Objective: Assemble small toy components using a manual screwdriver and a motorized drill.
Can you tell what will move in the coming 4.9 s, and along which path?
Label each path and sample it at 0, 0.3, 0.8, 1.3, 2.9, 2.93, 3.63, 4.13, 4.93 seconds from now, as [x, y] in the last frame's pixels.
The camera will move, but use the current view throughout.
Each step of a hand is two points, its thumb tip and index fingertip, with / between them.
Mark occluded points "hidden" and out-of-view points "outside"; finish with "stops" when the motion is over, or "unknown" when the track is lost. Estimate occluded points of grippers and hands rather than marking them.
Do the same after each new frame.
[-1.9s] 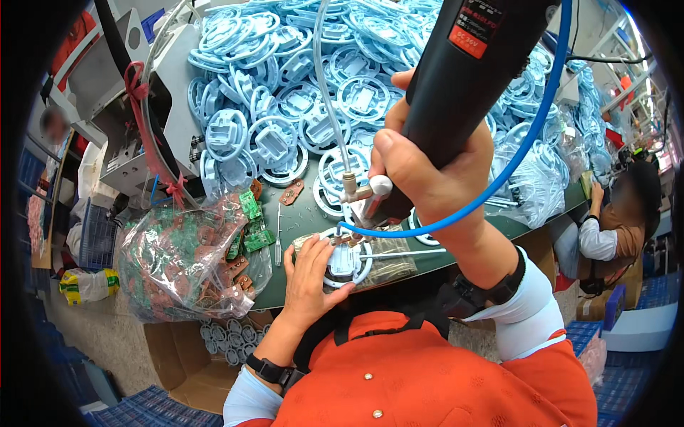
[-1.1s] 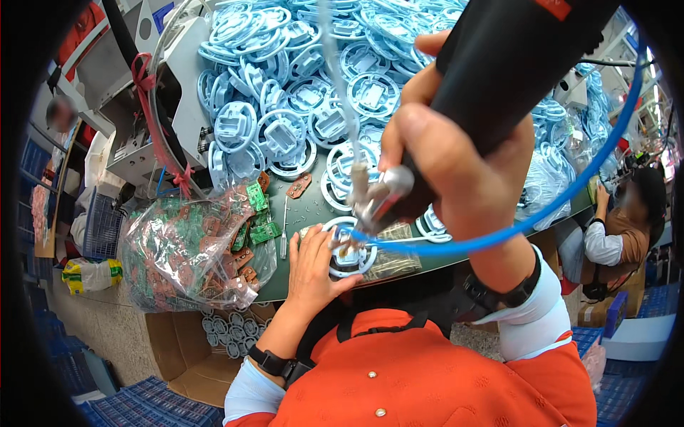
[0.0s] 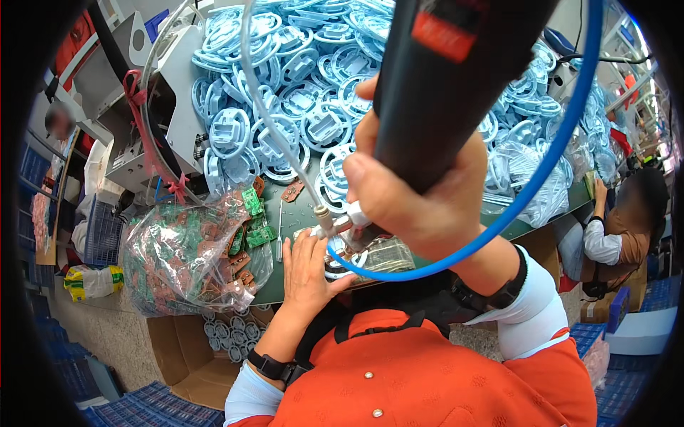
black electric screwdriver: [438, 91] [425, 100] [431, 98] [463, 101] [485, 59] stops
light blue toy steering wheel with shaft: [344, 256] [342, 258] [337, 257] [332, 251] [287, 262] [288, 264] [230, 371] hidden hidden
light blue steering wheel base half: [275, 140] [275, 140] [275, 140] [275, 140] [275, 140] [275, 140] [275, 140] [273, 143] [298, 213]
left hand: [348, 279]/[327, 239] [349, 278]/[329, 238] [348, 284]/[325, 240] [363, 272]/[369, 248] [287, 283]/[270, 259] [286, 284]/[271, 261] [224, 364]/[212, 346] [268, 259]/[259, 234] [280, 260]/[284, 259]
right hand: [355, 160]/[365, 86] [351, 166]/[360, 104] [367, 165]/[372, 102] [401, 141]/[411, 89] [379, 234]/[398, 213] [345, 270]/[364, 247] [318, 227]/[326, 220] [292, 163]/[272, 127] [315, 221]/[318, 214]

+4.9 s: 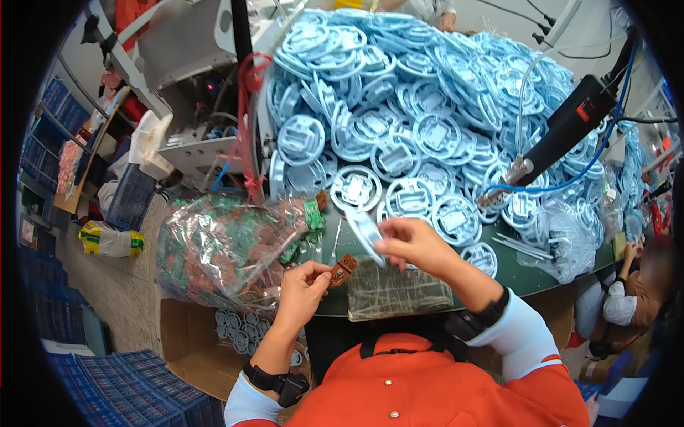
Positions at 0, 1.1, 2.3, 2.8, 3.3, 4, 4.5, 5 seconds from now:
light blue steering wheel base half: [366, 236] [393, 282] [399, 289] stops
small brown circuit board: [342, 271] [357, 287] [389, 290] [390, 288] [384, 289] [391, 288] stops
thin light blue plastic rod: hidden hidden hidden [520, 245] [516, 242] [454, 288] [454, 288] [449, 292]
left hand: [328, 274]/[331, 273] [349, 288]/[352, 280] [382, 296]/[393, 288] [378, 306]/[390, 285] [384, 324]/[386, 288] [394, 318]/[391, 283] stops
right hand: [375, 245]/[375, 237] [421, 304]/[413, 291] [417, 296]/[415, 286] [522, 254]/[522, 243] [513, 248]/[515, 242] [427, 295]/[428, 288] [432, 293]/[435, 290] [426, 296]/[432, 293]

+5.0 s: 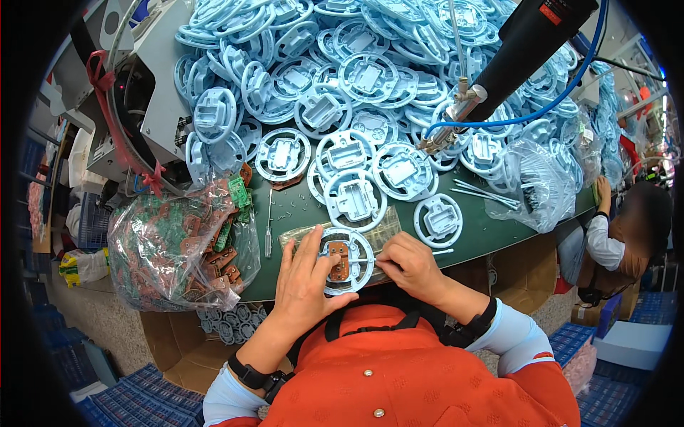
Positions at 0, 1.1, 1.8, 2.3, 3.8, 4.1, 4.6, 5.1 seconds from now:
black electric screwdriver: [520, 51] [504, 124] [599, 100] [474, 119] [414, 75] [371, 69] [509, 194] [495, 195]
small brown circuit board: [338, 262] [341, 259] [341, 257] [342, 258] [341, 260] [340, 259] [337, 247] [336, 248]
left hand: [349, 298]/[337, 260] [352, 294]/[340, 256] [341, 264]/[336, 257] [339, 267]/[337, 256] [341, 295]/[338, 270] [340, 297]/[337, 271] [344, 281]/[339, 247] [348, 286]/[341, 245]
right hand: [381, 263]/[387, 260] [405, 180]/[404, 78] [538, 97]/[501, 5] [366, 181]/[382, 82] [336, 132]/[352, 61] [303, 140]/[319, 66] [369, 208]/[390, 95] [365, 208]/[391, 120]

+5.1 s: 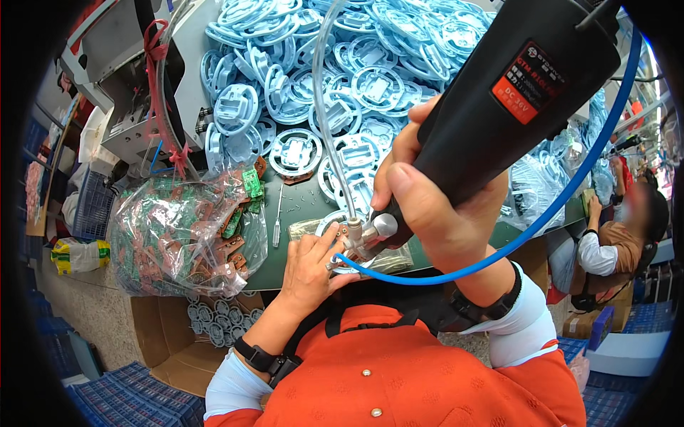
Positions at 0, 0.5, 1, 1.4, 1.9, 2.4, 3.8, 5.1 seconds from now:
black electric screwdriver: [486, 123] [525, 108] [486, 120] [482, 133] [519, 74] stops
light blue steering wheel base half: [343, 243] [347, 242] [347, 242] [345, 239] [349, 248] [341, 264] [344, 242] [345, 253]
small brown circuit board: [341, 242] [344, 242] [345, 242] [343, 238] [346, 249] [336, 263] hidden [340, 253]
thin light blue plastic rod: hidden hidden hidden hidden [403, 236] [404, 264] [391, 248] [408, 248]
left hand: [350, 281]/[346, 239] [353, 275]/[344, 241] [354, 273]/[346, 239] [352, 272]/[344, 239] [344, 283]/[344, 248] [334, 288]/[330, 268] [334, 267]/[331, 253] [343, 270]/[342, 247]
right hand: [391, 173]/[413, 108] [432, 145]/[444, 58] [395, 170]/[418, 98] [394, 180]/[419, 119] [476, 89]/[499, 66] [418, 224]/[421, 194] [364, 181]/[368, 156] [405, 59]/[394, 39]

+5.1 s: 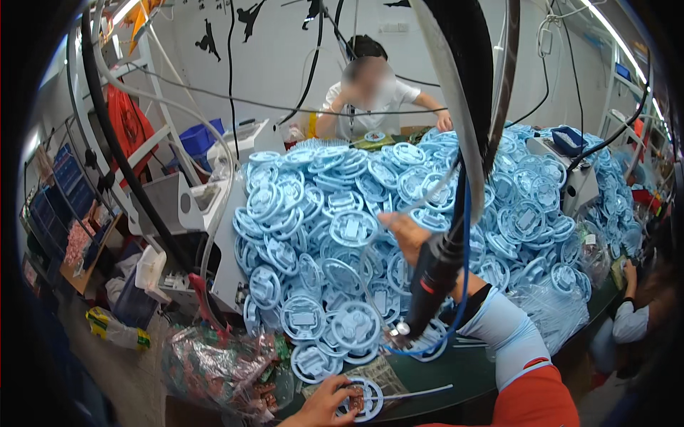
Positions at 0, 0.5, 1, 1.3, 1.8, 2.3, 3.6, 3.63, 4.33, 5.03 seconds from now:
black electric screwdriver: [433, 283] [433, 283] [433, 283] [433, 283] [433, 283] [433, 283] [433, 283] [433, 283] [433, 283] [452, 260]
light blue steering wheel base half: [358, 399] [357, 394] [356, 406] [357, 403] [358, 408] [357, 408] [358, 406] [358, 406] [354, 406] [345, 403]
thin light blue plastic rod: [414, 394] [413, 391] [406, 402] [401, 409] [404, 409] [408, 408] [409, 405] [409, 405] [414, 404] [391, 405]
light blue steering wheel cover: hidden [484, 324] [364, 392] [389, 388] [361, 408] [360, 402] [358, 404] [358, 404] [354, 405] [345, 404]
left hand: [356, 411]/[355, 395] [351, 407]/[339, 376] [342, 404]/[339, 385] [342, 403]/[341, 388] [338, 402]/[345, 398] [337, 402]/[344, 395] [335, 405]/[346, 396] [334, 406]/[346, 396] [336, 403]/[339, 397] [328, 401]/[326, 391]
right hand: [400, 234]/[387, 217] [505, 311]/[503, 304] [391, 408]/[376, 404] [413, 397]/[402, 388] [369, 401]/[364, 383] [367, 426]/[356, 384] outside/[351, 391] outside/[351, 391] [366, 419]/[367, 385] [350, 329]/[350, 280]

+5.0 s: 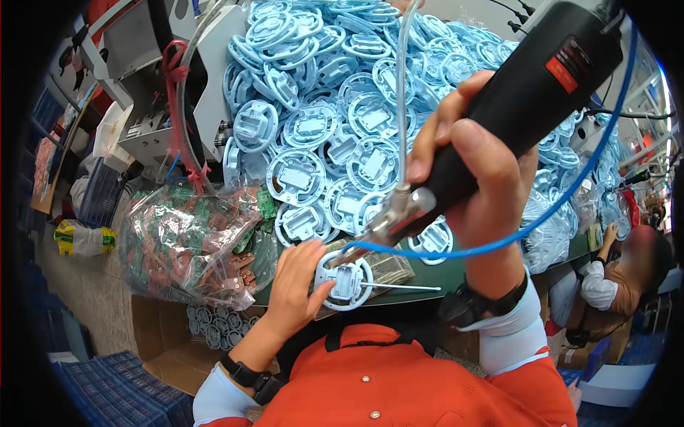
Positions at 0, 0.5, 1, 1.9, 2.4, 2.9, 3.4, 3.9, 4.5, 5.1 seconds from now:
black electric screwdriver: [508, 117] [484, 113] [434, 118] [494, 146] [480, 147] [465, 138] [370, 143] [357, 142] [489, 157] [511, 171]
light blue steering wheel base half: [343, 281] [343, 281] [345, 283] [346, 279] [347, 278] [346, 278] [344, 279] [346, 280] [344, 265] [343, 265]
thin light blue plastic rod: [399, 286] [402, 290] [399, 287] hidden hidden [395, 281] hidden hidden [398, 260] hidden
light blue steering wheel cover: [343, 283] [343, 283] [344, 285] [345, 281] [347, 280] [346, 280] [344, 281] [346, 282] [344, 267] [343, 267]
left hand: [322, 279]/[322, 263] [348, 313]/[337, 263] [348, 312]/[342, 263] [351, 308]/[341, 273] [352, 307]/[344, 273] [347, 310]/[326, 254] [354, 309]/[327, 260] [355, 305]/[324, 255] [353, 288]/[339, 243] [351, 287]/[335, 243]
right hand: [460, 126]/[451, 68] [414, 138]/[422, 76] [372, 144]/[386, 94] [423, 166]/[437, 114] [408, 172]/[425, 128] [371, 170]/[396, 98] [298, 185]/[314, 122] [303, 187]/[318, 130] [418, 182]/[432, 128] [429, 190]/[442, 118]

